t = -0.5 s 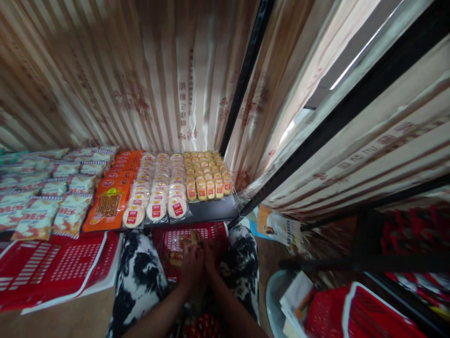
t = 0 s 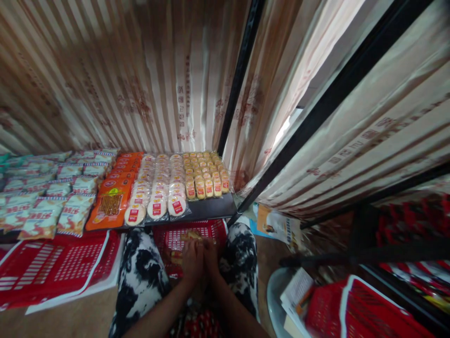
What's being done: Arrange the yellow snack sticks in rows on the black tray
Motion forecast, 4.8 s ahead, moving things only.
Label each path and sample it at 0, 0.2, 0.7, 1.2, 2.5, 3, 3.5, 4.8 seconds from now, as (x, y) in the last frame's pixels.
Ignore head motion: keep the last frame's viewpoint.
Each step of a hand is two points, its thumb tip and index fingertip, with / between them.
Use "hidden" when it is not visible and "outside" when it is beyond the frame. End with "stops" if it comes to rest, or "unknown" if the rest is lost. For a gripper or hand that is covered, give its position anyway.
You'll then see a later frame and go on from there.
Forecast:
yellow snack stick packet: (198, 238) (199, 242) (203, 239) (206, 239) (206, 218) (203, 214) (203, 212) (215, 198)
left hand: (197, 243)/(200, 242) (194, 245)/(197, 240) (199, 249)/(201, 235) (205, 245)/(205, 236) (200, 223)/(203, 218) (200, 222)/(197, 214) (199, 219)/(198, 211) (210, 207)/(209, 198)
right hand: (200, 242)/(198, 241) (204, 239)/(200, 240) (211, 231)/(207, 236) (210, 223)/(209, 235) (212, 216)/(207, 216) (206, 218)/(204, 213) (207, 215)/(204, 209) (217, 205)/(221, 195)

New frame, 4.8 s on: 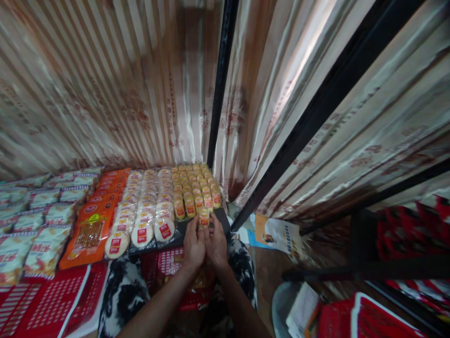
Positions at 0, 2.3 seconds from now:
yellow snack stick packet: (205, 218) (218, 204)
left hand: (199, 228)/(199, 217) (224, 223)/(227, 211)

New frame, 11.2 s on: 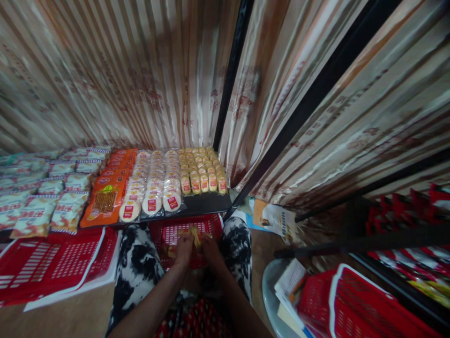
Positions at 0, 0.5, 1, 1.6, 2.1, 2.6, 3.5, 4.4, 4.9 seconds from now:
yellow snack stick packet: (195, 237) (202, 233) (207, 228) (209, 220) (213, 210) (214, 200) (215, 194) (215, 191) (215, 190)
left hand: (194, 235)/(194, 239) (199, 236)/(198, 238) (203, 231)/(204, 229) (207, 222)/(206, 218) (210, 213)/(209, 209) (212, 203)/(211, 200) (212, 200)/(212, 193) (211, 196)/(210, 191) (211, 196)/(209, 190)
right hand: (203, 241)/(194, 237) (209, 241)/(202, 237) (212, 235)/(207, 227) (217, 227)/(213, 217) (218, 219)/(216, 209) (219, 211)/(217, 200) (217, 206)/(219, 193) (218, 202)/(219, 189) (219, 201)/(219, 189)

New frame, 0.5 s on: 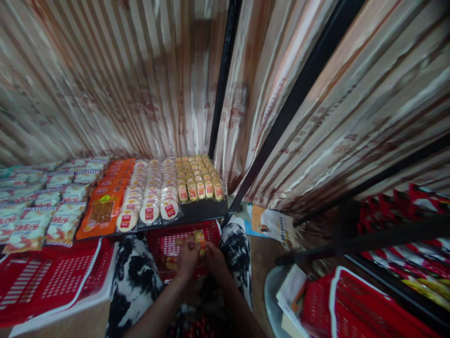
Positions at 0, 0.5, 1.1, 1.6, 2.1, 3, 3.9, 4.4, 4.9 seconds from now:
yellow snack stick packet: (200, 240) (204, 234) (206, 226) (209, 216) (210, 207) (211, 200) (211, 197) stops
left hand: (197, 244)/(195, 246) (200, 238)/(201, 236) (204, 229)/(203, 225) (206, 220)/(206, 216) (208, 209)/(208, 206) (208, 207)/(208, 200) stops
right hand: (207, 249)/(199, 245) (210, 242)/(204, 233) (214, 233)/(210, 224) (215, 226)/(213, 215) (215, 218)/(213, 206) (214, 213)/(215, 200) (214, 208)/(215, 195) stops

